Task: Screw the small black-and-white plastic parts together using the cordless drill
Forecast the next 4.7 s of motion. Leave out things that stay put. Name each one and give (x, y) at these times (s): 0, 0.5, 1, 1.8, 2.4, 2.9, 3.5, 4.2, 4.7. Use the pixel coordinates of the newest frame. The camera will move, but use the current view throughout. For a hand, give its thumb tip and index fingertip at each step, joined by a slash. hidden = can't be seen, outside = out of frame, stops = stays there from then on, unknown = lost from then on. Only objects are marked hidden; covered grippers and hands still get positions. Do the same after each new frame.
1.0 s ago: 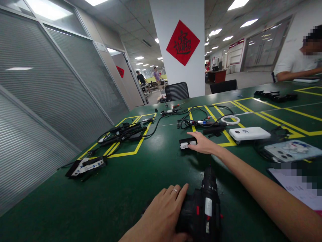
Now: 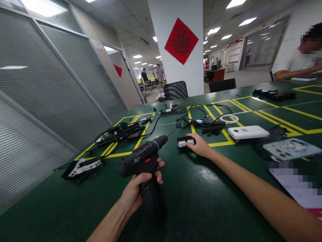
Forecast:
black cordless drill: (145, 168) (151, 177) (155, 177) stops
left hand: (153, 174)/(159, 161) (160, 179)/(167, 172) (164, 183)/(171, 175) (164, 181)/(172, 174) (165, 182)/(172, 174) (168, 181)/(173, 175) stops

